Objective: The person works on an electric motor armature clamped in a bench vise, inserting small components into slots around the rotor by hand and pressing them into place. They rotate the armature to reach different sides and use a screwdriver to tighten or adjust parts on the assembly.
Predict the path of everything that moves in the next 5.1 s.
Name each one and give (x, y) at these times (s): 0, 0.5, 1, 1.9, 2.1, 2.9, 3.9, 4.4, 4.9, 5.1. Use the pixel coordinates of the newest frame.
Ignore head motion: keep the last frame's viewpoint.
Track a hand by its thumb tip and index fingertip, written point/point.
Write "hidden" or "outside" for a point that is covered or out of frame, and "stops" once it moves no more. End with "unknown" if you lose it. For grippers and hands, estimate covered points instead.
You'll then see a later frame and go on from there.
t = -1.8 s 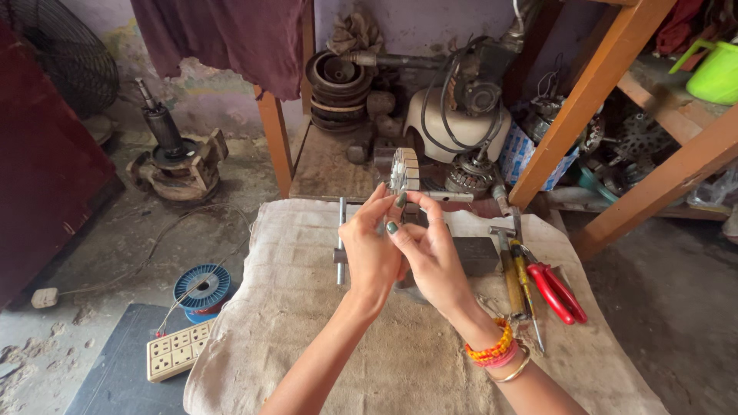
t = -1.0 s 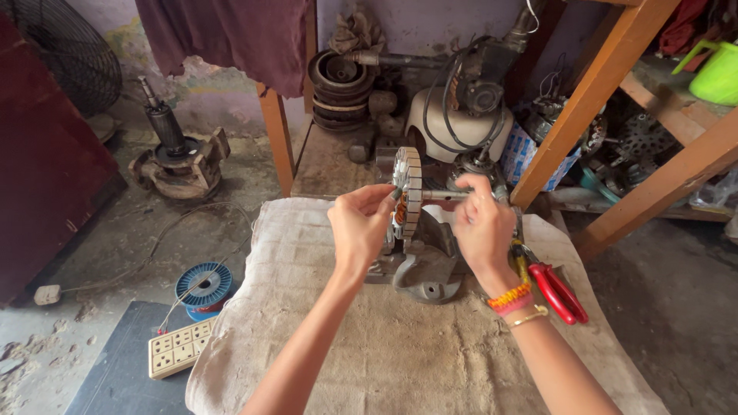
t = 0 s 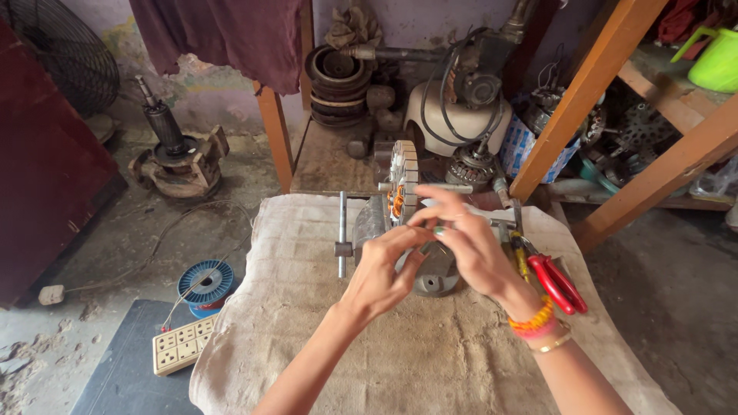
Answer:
thin copper winding wire: (422, 228) (391, 214) (385, 204) (405, 205) (422, 192) (427, 194) (437, 199) (436, 242) (406, 217) (404, 212)
left hand: (418, 251)/(427, 240) (371, 207)/(382, 208) (356, 203)/(365, 203) (393, 190)/(392, 181) (390, 183)/(385, 173) (392, 188)/(390, 177) (395, 215)/(394, 183) (418, 247)/(428, 227) (398, 221)/(398, 227) (383, 207)/(383, 217)
right hand: (442, 229)/(418, 207) (449, 223)/(442, 185) (442, 224)/(442, 188) (418, 209)/(428, 179) (439, 186)/(451, 158) (446, 186)/(464, 153) (482, 193)/(501, 172) (450, 251)/(471, 216) (450, 234)/(430, 180) (455, 228)/(439, 176)

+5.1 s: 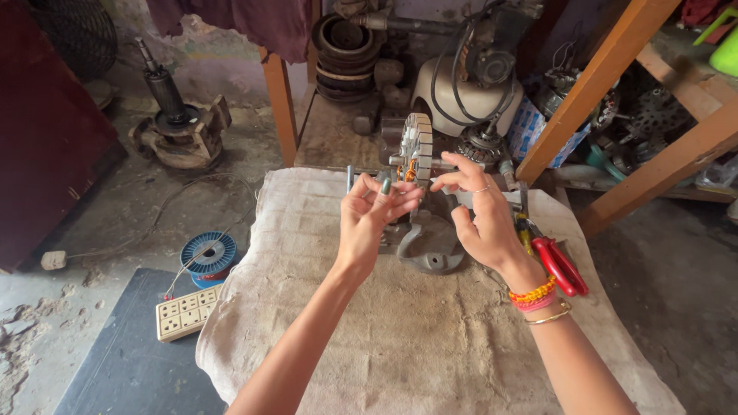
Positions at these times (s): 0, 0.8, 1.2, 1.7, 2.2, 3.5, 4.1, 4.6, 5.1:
thin copper winding wire: (411, 190) (408, 190) (431, 165) (438, 178) (445, 221) (387, 222) (440, 159) (439, 193) (448, 222)
left hand: (389, 184)/(388, 194) (399, 177)/(399, 163) (401, 161)/(399, 152) (390, 168)/(392, 153) (426, 224)/(440, 196) (377, 164)/(387, 161) (401, 157)/(399, 150) (382, 156)/(385, 147) (421, 225)/(437, 198)
right hand: (461, 208)/(448, 155) (419, 194)/(435, 158) (453, 150)/(470, 120) (468, 167)/(471, 141) (445, 241)/(451, 205) (428, 199)/(434, 165) (472, 149)/(490, 138) (470, 194)/(475, 177) (445, 238)/(450, 212)

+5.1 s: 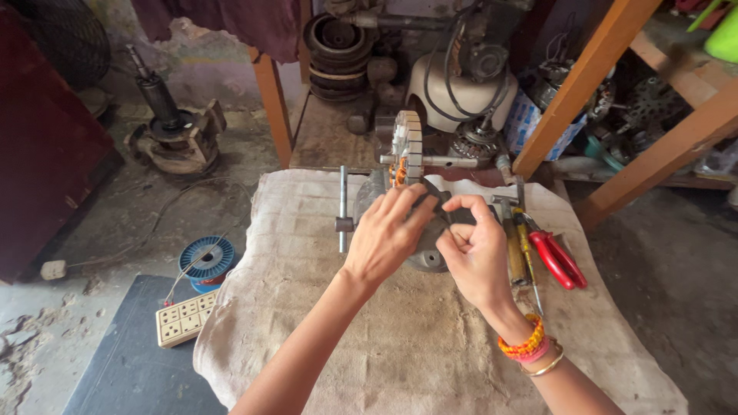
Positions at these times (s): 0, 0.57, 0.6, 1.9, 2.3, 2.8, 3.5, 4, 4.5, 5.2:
thin copper winding wire: (444, 219) (403, 194) (399, 190) (409, 176) (435, 164) (442, 225) (399, 195) (386, 184) (394, 190) (420, 164)
left hand: (417, 223)/(432, 195) (394, 190)/(403, 191) (389, 182)/(400, 187) (389, 157)/(384, 144) (395, 160)/(391, 149) (411, 219)/(431, 200) (386, 186)/(397, 186) (357, 177)/(367, 181) (389, 168)/(383, 156) (392, 153)/(389, 149)
right hand: (442, 235)/(447, 209) (451, 199)/(426, 159) (453, 200)/(429, 159) (429, 185)/(427, 172) (464, 151)/(483, 138) (453, 244)/(457, 216) (447, 205)/(425, 157) (446, 193)/(432, 150) (400, 204)/(417, 171) (437, 147)/(453, 131)

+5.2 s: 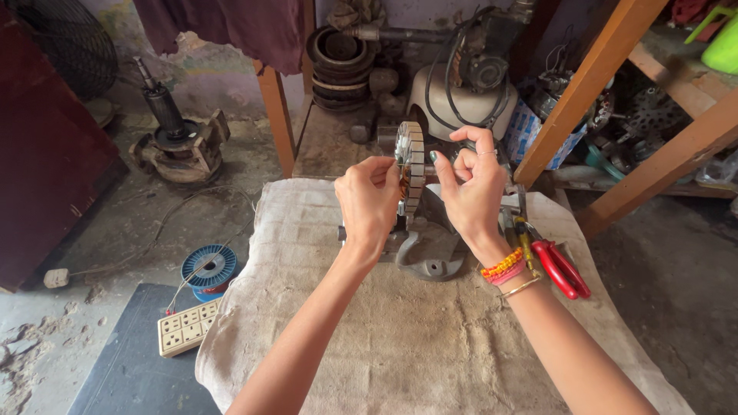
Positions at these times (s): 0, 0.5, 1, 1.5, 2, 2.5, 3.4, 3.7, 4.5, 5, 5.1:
thin copper winding wire: (422, 173) (440, 206) (429, 218) (389, 193) (402, 197) (424, 172) (443, 224) (421, 209) (383, 188) (403, 191) (409, 188)
left hand: (394, 163)/(391, 158) (374, 179)/(376, 161) (418, 223)/(425, 212) (374, 187)/(388, 191) (389, 180)/(389, 165) (397, 168)/(392, 156) (433, 229)/(439, 211) (414, 225)/(420, 216) (371, 172)/(380, 160) (402, 167)/(399, 149) (404, 164)/(400, 150)
right hand: (438, 156)/(454, 141) (469, 214)/(473, 192) (460, 218)/(462, 180) (455, 208)/(437, 162) (414, 205)/(418, 174) (442, 154)/(458, 139) (445, 245)/(453, 216) (449, 198)/(429, 168) (438, 201)/(445, 170) (408, 202)/(417, 172) (417, 192)/(432, 160)

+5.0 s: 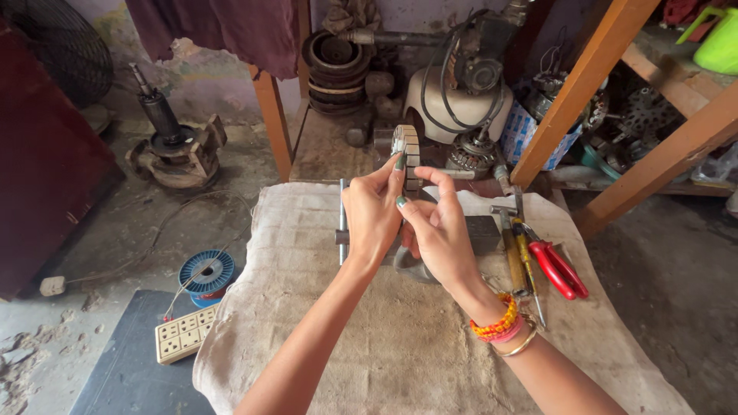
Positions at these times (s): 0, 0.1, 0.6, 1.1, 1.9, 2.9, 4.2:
thin copper winding wire: (400, 194) (406, 191) (430, 174) (428, 214) (396, 198) (398, 198) (414, 225)
left hand: (398, 170)/(396, 152) (401, 167)/(396, 153) (403, 174)/(396, 153) (365, 179)/(366, 156) (383, 186)/(394, 183) (384, 190)/(396, 194) (401, 171)/(395, 166)
right hand: (405, 205)/(414, 175) (414, 195)/(429, 163) (450, 158)/(466, 137) (448, 227)/(446, 204) (457, 197)/(444, 172) (444, 212)/(440, 161) (408, 188)/(413, 154)

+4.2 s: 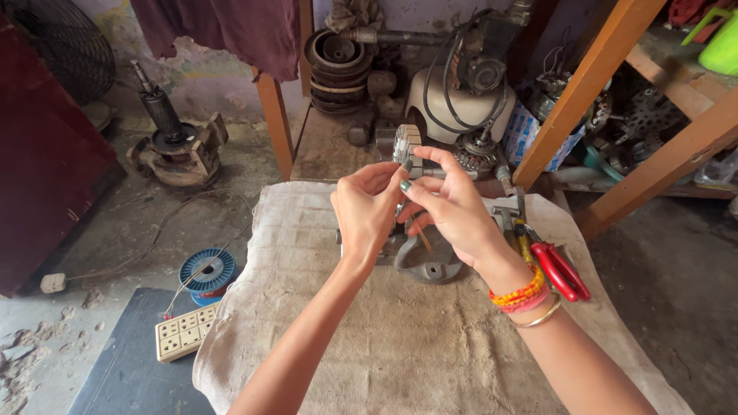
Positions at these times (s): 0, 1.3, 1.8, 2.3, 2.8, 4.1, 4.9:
thin copper winding wire: (415, 225) (405, 235) (405, 264) (404, 248) (410, 255) (397, 228) (410, 251)
left hand: (403, 171)/(396, 166) (407, 249)/(406, 247) (409, 270)/(413, 254) (401, 257)/(401, 253) (410, 276)/(414, 273) (387, 242)/(398, 238) (407, 263)/(412, 268)
right hand: (410, 188)/(415, 154) (411, 265)/(420, 244) (414, 272)/(422, 241) (421, 262)/(431, 229) (421, 236)/(438, 215) (399, 253)/(416, 225) (417, 236)/(433, 209)

